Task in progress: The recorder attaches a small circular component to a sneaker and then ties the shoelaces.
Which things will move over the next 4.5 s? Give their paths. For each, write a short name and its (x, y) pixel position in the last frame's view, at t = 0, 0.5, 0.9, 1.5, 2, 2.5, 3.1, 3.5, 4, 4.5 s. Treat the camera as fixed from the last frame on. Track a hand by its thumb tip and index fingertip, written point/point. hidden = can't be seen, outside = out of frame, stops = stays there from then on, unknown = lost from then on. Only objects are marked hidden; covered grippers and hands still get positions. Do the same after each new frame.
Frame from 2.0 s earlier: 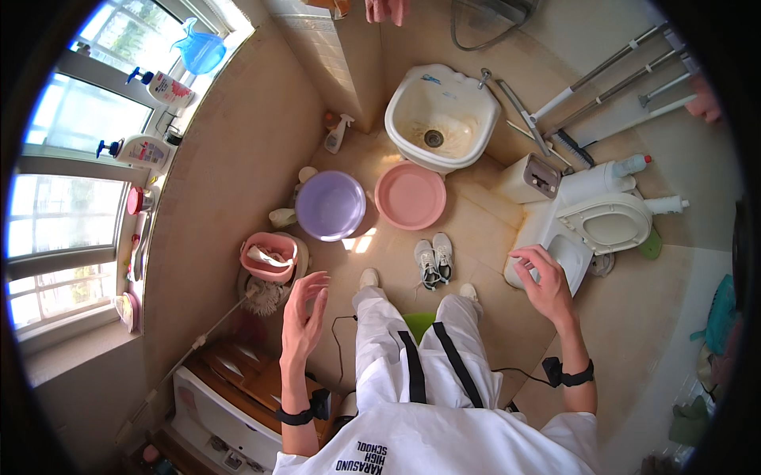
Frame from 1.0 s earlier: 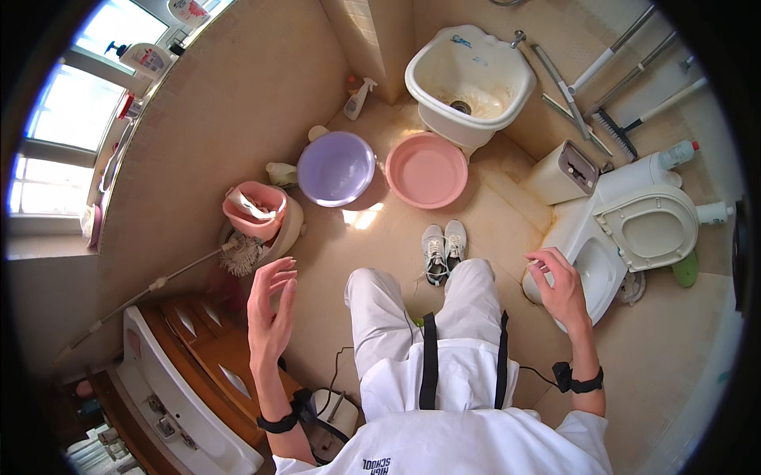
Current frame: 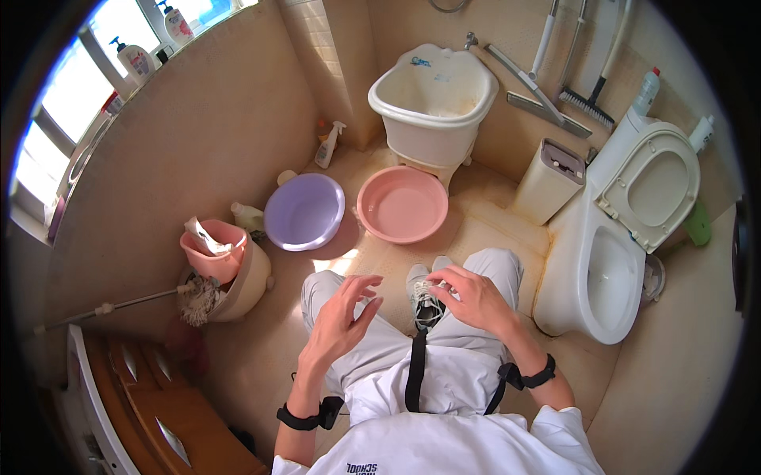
white and light blue sneaker: (420, 294) (420, 294) (420, 294) (420, 294) (420, 294) (420, 294) (419, 300) (420, 301) (402, 280) (408, 263)
white and light blue sneaker: (444, 271) (444, 271) (444, 271) (444, 271) (444, 271) (444, 271) (444, 290) (440, 278) (450, 265) (452, 268)
left hand: (379, 301)/(379, 281) (361, 297)/(364, 275) (316, 288)/(316, 268) (284, 320)/(283, 304) (292, 306)/(293, 293) (336, 290)/(340, 283) (423, 325)/(413, 297) (421, 324)/(422, 296) (396, 297)/(404, 283) (400, 286)/(409, 272)
right hand: (433, 291)/(434, 283) (439, 280)/(440, 271) (458, 241)/(457, 235) (485, 263)/(484, 258) (499, 255)/(499, 255) (476, 277)/(477, 276) (451, 315)/(450, 297) (449, 300)/(449, 284) (462, 283)/(462, 271) (464, 288)/(463, 275)

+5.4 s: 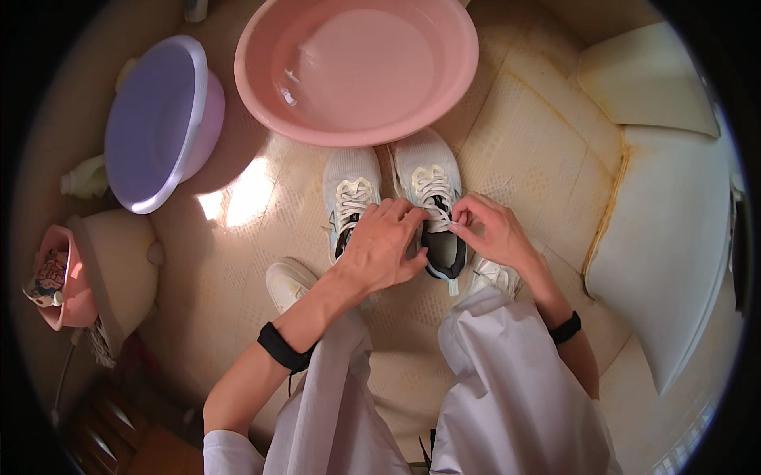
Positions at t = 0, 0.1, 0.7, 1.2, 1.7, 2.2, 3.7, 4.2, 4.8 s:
white and light blue sneaker: (433, 199) (431, 199) (423, 202) (420, 202) (422, 201) (414, 203) (422, 201) stops
left hand: (410, 246)/(423, 213) (424, 241)/(429, 215) (419, 222)/(416, 216) (432, 229)/(421, 225) (414, 218)/(410, 208) (410, 212)/(406, 203) (423, 209)/(421, 202) (437, 181)/(431, 192) (415, 206)/(418, 191)
right hand: (456, 227)/(461, 218) (458, 223)/(459, 215) (446, 232)/(446, 222) (511, 185)/(505, 195) (445, 242)/(445, 221) (422, 236)/(424, 225) (434, 253)/(417, 238) (432, 255)/(415, 237) (433, 250)/(421, 233)

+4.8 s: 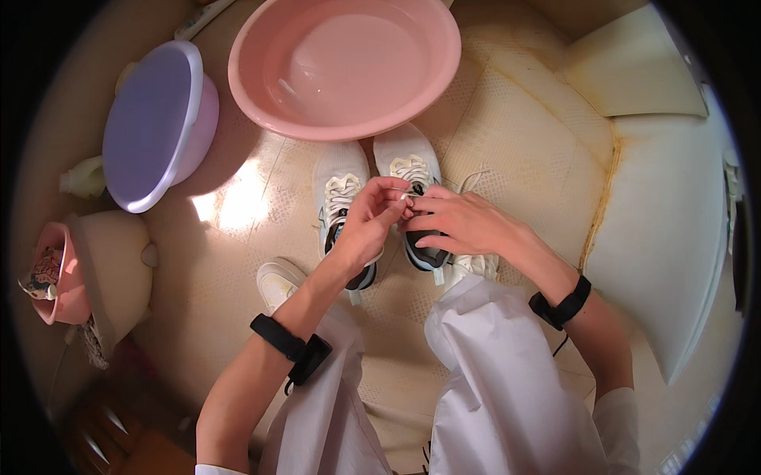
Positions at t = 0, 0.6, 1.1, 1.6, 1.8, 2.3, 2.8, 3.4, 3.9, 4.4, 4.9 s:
left hand: (405, 200)/(408, 187) (400, 193)/(405, 183) (395, 192)/(399, 182) (405, 198)/(412, 192) (393, 197)/(398, 195) (416, 181)/(413, 173) (405, 188)/(408, 187) (400, 212)/(402, 207) (409, 182)/(414, 168) (381, 202)/(394, 201) (396, 230)/(397, 224)
right hand: (424, 245)/(412, 229) (408, 224)/(413, 224) (404, 217)/(412, 219) (421, 229)/(420, 224) (423, 232)/(422, 228) (427, 234)/(417, 226) (423, 235)/(413, 225) (427, 236)/(414, 227) (427, 242)/(413, 228) (437, 256)/(418, 235) (435, 255)/(416, 233)

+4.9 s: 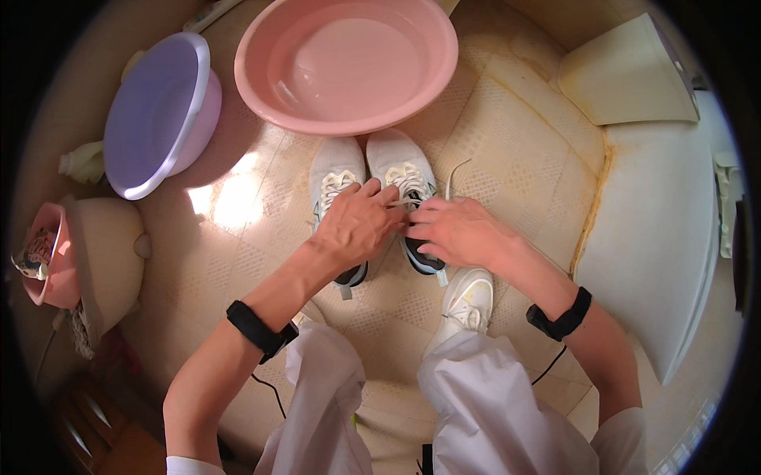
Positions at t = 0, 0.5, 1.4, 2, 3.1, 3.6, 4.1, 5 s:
white and light blue sneaker: (409, 195) (413, 197) (410, 197) (428, 203) (432, 203) (434, 198) stops
left hand: (390, 226)/(391, 220) (356, 196)/(355, 189) (387, 230)/(388, 228) (313, 194)/(321, 185) (394, 224)/(405, 209) (410, 265)/(401, 253) stops
right hand: (427, 253)/(409, 231) (435, 257)/(418, 234) (432, 257)/(416, 237) (452, 240)/(439, 218) (448, 230)/(454, 228) (436, 239)/(438, 222) (465, 225)/(466, 220) (473, 226)/(479, 221)

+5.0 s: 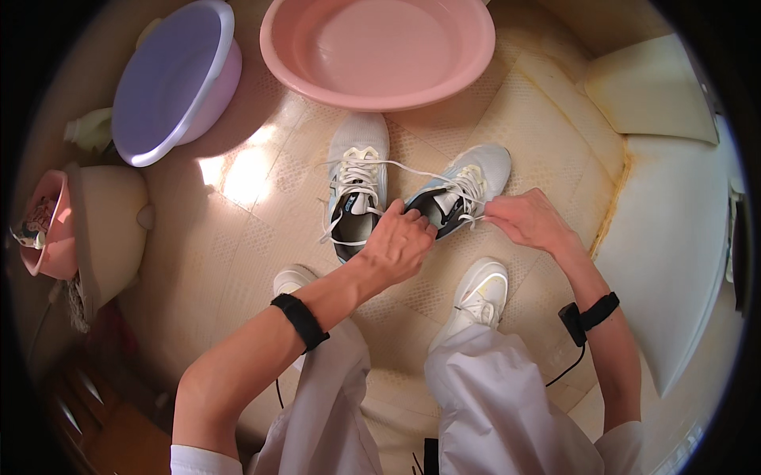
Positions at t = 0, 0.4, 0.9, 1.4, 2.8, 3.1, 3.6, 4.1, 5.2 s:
right hand: (493, 219)/(499, 215) (472, 225)/(476, 212) (467, 224)/(474, 215) (486, 217)/(489, 212) (458, 222)/(468, 210) (464, 222)/(475, 214) (519, 195)/(525, 191) (464, 221)/(472, 200) (492, 190)/(492, 182)

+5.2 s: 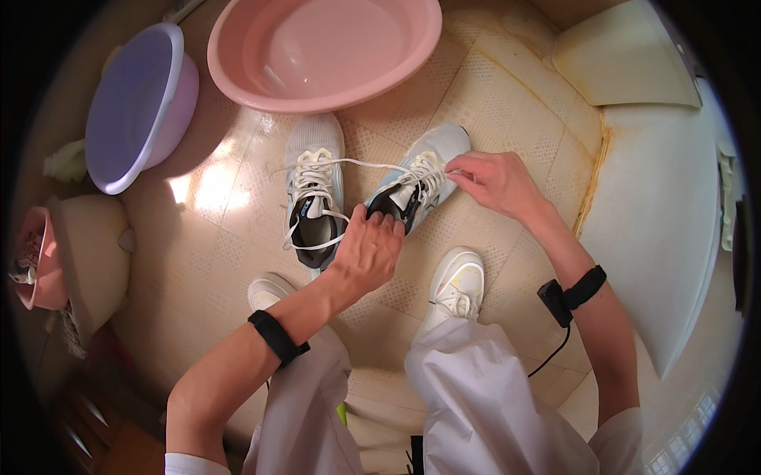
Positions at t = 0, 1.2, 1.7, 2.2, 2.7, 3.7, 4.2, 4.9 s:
white and light blue sneaker: (420, 178) (421, 222) (419, 227) (424, 206) (420, 223) (418, 229) (428, 217) (420, 230)
left hand: (385, 247)/(387, 235) (390, 267)/(389, 256) (387, 228)/(390, 213) (383, 233)/(399, 217) (385, 227)/(400, 216) (385, 234)/(399, 222) stops
right hand: (456, 176)/(456, 168) (425, 198)/(429, 193) (425, 205)/(425, 201) (444, 178)/(448, 177) (434, 209)/(427, 204) (421, 218)/(422, 209) (458, 152)/(458, 148) (424, 222)/(424, 213)

